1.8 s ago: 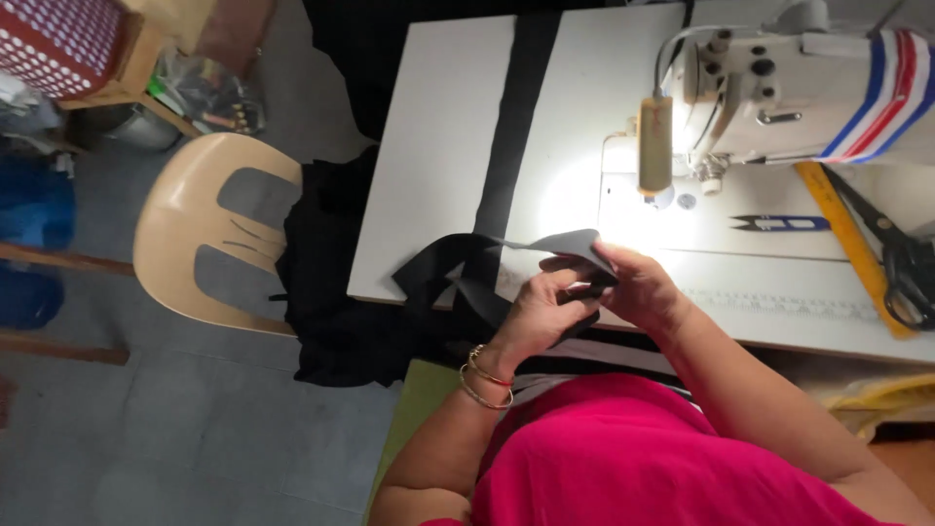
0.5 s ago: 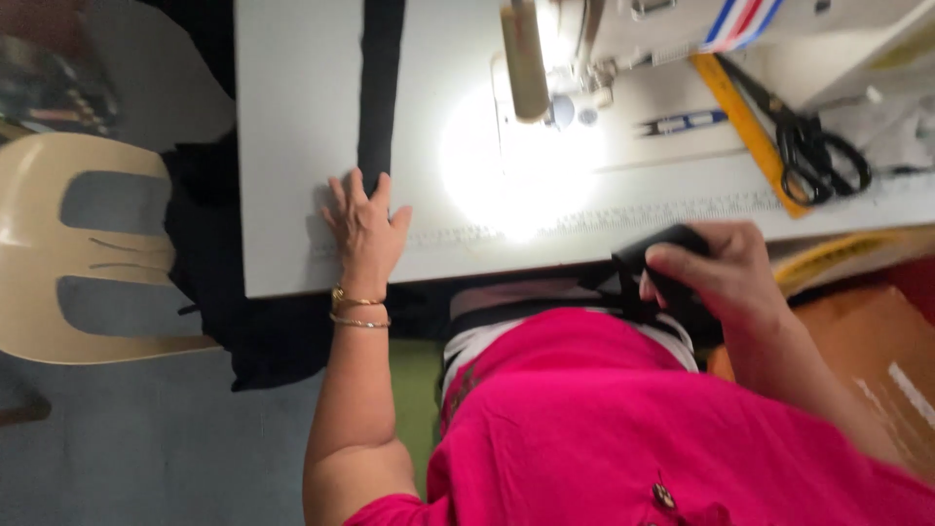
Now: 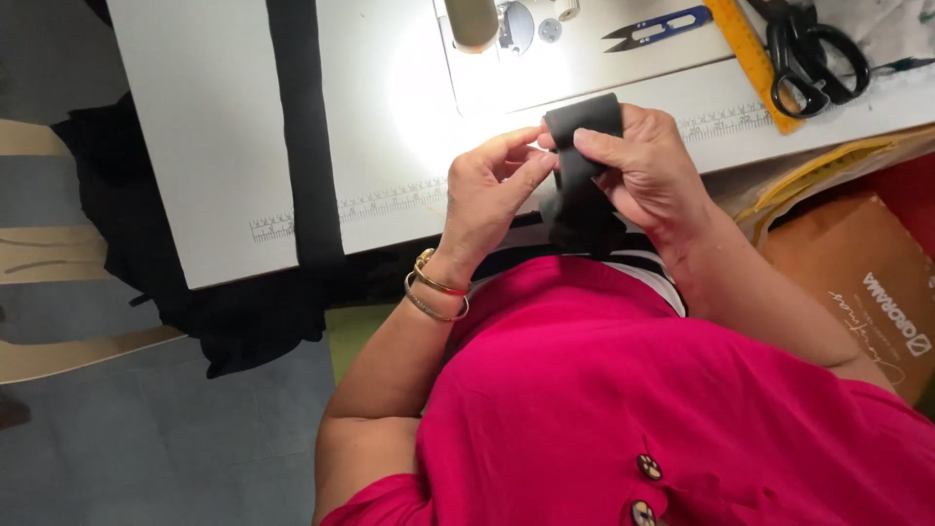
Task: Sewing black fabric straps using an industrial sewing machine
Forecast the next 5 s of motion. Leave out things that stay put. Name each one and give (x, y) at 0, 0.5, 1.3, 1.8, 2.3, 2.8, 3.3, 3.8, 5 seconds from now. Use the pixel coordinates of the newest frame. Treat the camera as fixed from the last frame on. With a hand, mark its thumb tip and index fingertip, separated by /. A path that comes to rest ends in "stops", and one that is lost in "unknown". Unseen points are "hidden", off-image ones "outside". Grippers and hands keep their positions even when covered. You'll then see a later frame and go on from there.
black fabric strip: (584, 168) (582, 178) (573, 177) (560, 197) (550, 177) (544, 168) (525, 130) (548, 136) (511, 118)
left hand: (554, 160)/(552, 130) (544, 145)/(555, 157) (436, 206)/(433, 197) (475, 236)/(462, 216) (532, 164)/(521, 149) (482, 133)/(460, 118) (449, 91)/(442, 92) (490, 112)/(494, 99) (484, 105)/(476, 98)
right hand: (570, 137)/(555, 125) (564, 157)/(562, 171) (789, 192)/(798, 162) (638, 183)/(640, 197) (542, 152)/(516, 124) (590, 168)/(574, 121) (553, 142)/(543, 139) (570, 148)/(563, 148) (499, 138)/(534, 134)

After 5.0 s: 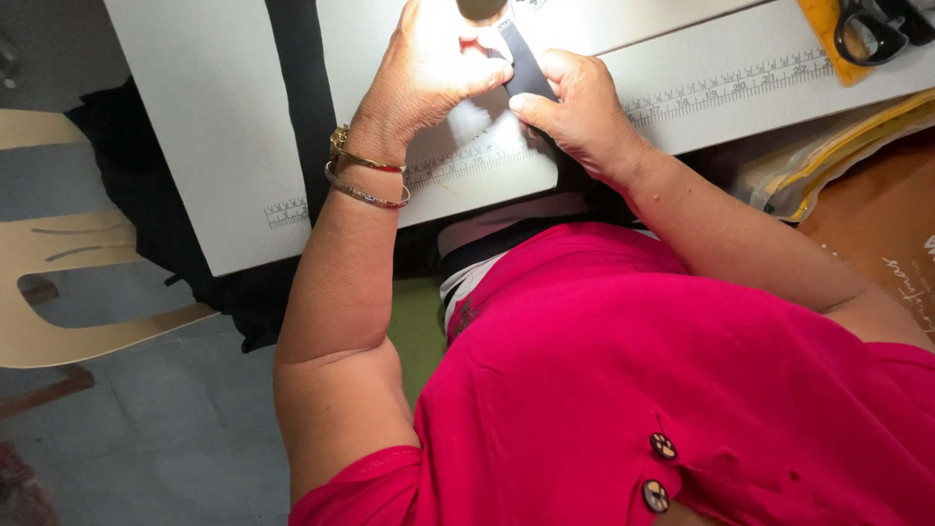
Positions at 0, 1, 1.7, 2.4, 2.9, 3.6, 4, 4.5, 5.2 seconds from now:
black fabric strip: (532, 85) (523, 115) (531, 123) (568, 171) (565, 143) (556, 149) (555, 152) (531, 100) (550, 148)
left hand: (502, 73)/(492, 65) (484, 101)/(494, 85) (524, 113)/(513, 80) (551, 132)/(543, 116) (526, 112)/(528, 74) (500, 102)/(506, 92) (504, 101)/(499, 102) (488, 87)/(478, 89) (495, 84)/(498, 84)
right hand: (519, 107)/(558, 102) (518, 132)/(521, 96) (520, 130)/(520, 108) (540, 121)/(525, 151) (535, 104)/(536, 121) (527, 109)/(512, 127) (521, 117)/(522, 129) (515, 124)/(525, 94) (521, 111)/(507, 124)

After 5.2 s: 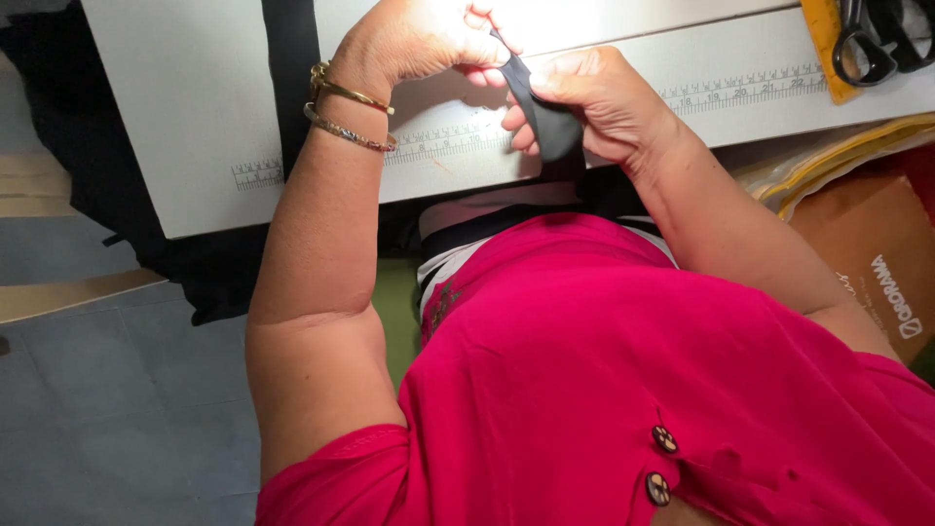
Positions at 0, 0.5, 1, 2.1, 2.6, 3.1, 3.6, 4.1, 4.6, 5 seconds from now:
black fabric strip: (555, 131) (549, 121) (590, 154) (596, 182) (570, 129) (564, 123) (567, 117) stops
left hand: (504, 58)/(507, 58) (490, 60)/(489, 64) (523, 5)/(499, 19) (506, 54)/outside (523, 31)/(540, 11) (477, 27)/outside (503, 7)/outside (504, 3)/outside outside outside
right hand: (531, 89)/(513, 101) (525, 86)/(534, 91) (549, 38)/(564, 43) (554, 47)/(530, 33) (566, 35)/(548, 13) (566, 9)/outside (557, 4)/outside outside outside (567, 14)/outside

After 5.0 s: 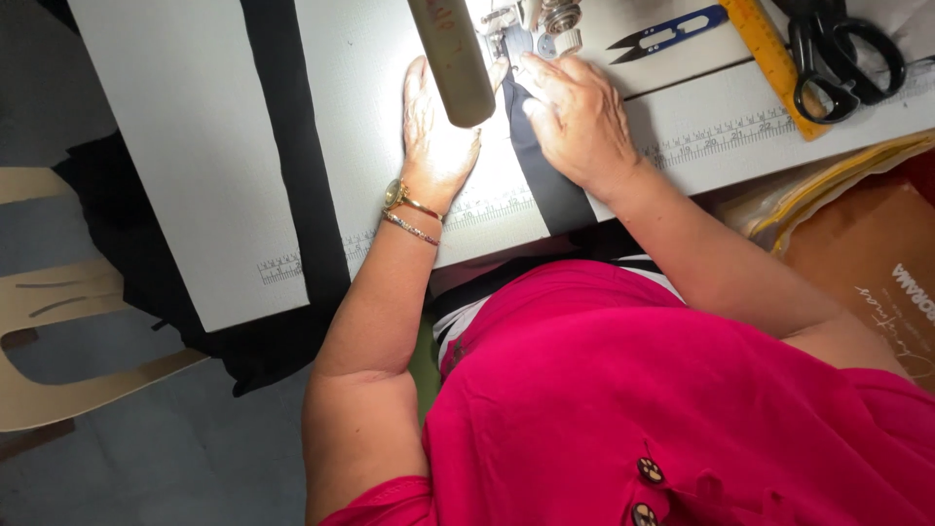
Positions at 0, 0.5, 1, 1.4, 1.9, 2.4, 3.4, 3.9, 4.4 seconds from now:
black fabric strip: (552, 187) (548, 176) (532, 183) (533, 185) (552, 204) (547, 213) (539, 205) (533, 210) (541, 221)
left hand: (483, 84)/(510, 57) (482, 126)/(480, 85) (512, 110)/(499, 78) (516, 108)/(500, 79) (521, 127)/(511, 101) (529, 152)/(506, 122) (475, 126)/(489, 79) (521, 148)/(525, 121) (514, 161)/(525, 149)
right hand: (535, 101)/(524, 55) (533, 139)/(514, 111) (558, 159)/(535, 142) (578, 109)/(557, 116) (564, 244)/(573, 177) (565, 248)/(562, 200) (545, 149)/(541, 147) (542, 153)/(540, 94) (548, 158)/(509, 131)

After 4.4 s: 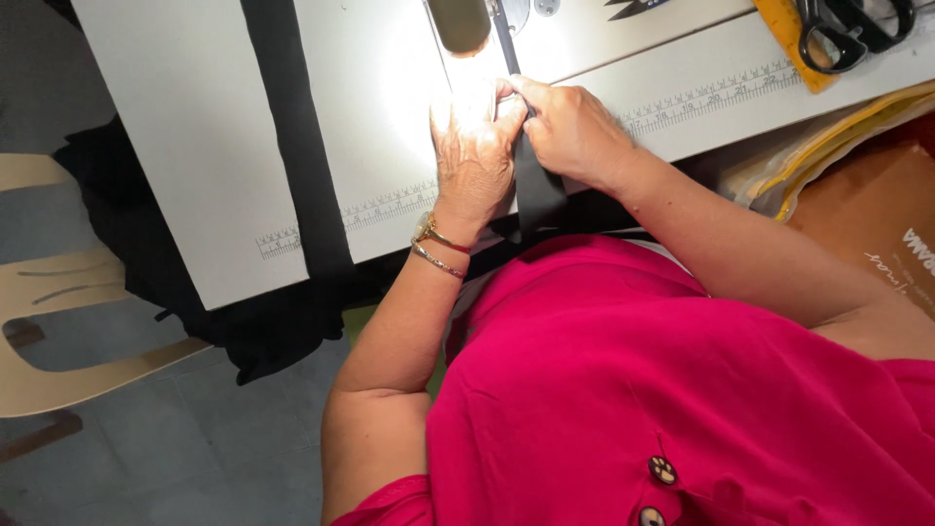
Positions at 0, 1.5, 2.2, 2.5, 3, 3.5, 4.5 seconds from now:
black fabric strip: (536, 187) (550, 130) (530, 180) (537, 173) (563, 187) (546, 192) (538, 162)
left hand: (507, 124)/(518, 112) (500, 93)/(480, 61) (519, 93)/(498, 68) (522, 110)/(497, 98) (473, 103)/(494, 61) (505, 106)/(516, 76) (495, 72)/(494, 83)
right hand: (542, 122)/(501, 96) (539, 142)/(516, 106) (562, 80)/(559, 115) (512, 88)/(546, 98) (543, 123)/(538, 117) (536, 124)/(521, 64) (523, 94)/(498, 84)

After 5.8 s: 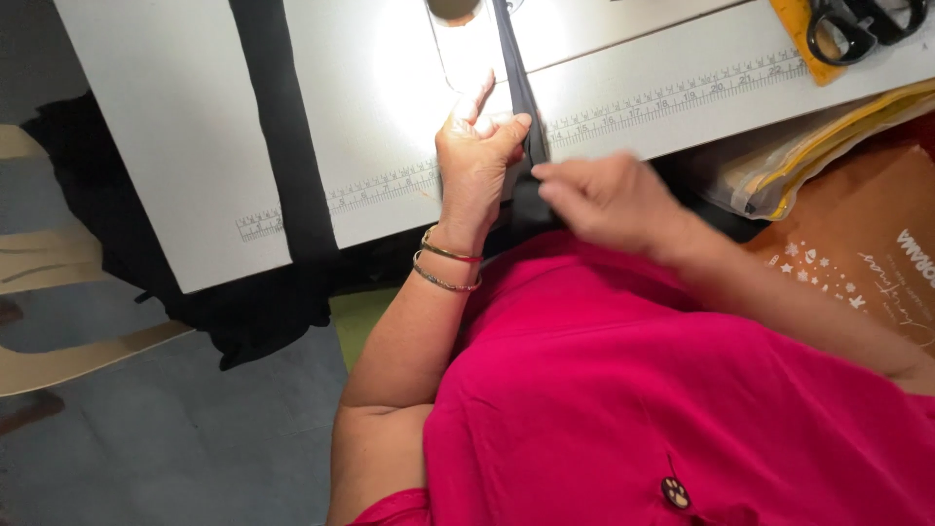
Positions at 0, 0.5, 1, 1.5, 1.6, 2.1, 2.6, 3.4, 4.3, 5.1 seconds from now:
black fabric strip: (529, 153) (554, 188) (543, 205) (557, 219) (553, 216) (554, 183) (556, 141) (535, 178) (537, 195) (542, 208)
left hand: (526, 116)/(492, 72) (496, 130)/(504, 91) (503, 98)/(511, 90) (513, 122)/(520, 118) (510, 117)/(517, 114) (495, 53)/(505, 41) (486, 76)/(496, 28) (519, 98)/(491, 65) (503, 75)/(505, 52) (502, 121)/(511, 119)
right hand: (548, 189)/(535, 175) (536, 120)/(538, 120) (540, 124)/(532, 68) (530, 129)/(518, 105) (525, 128)/(518, 113) (529, 91)/(501, 48) (531, 104)/(517, 84) (566, 122)/(549, 106) (537, 127)/(529, 70) (538, 136)/(523, 91)

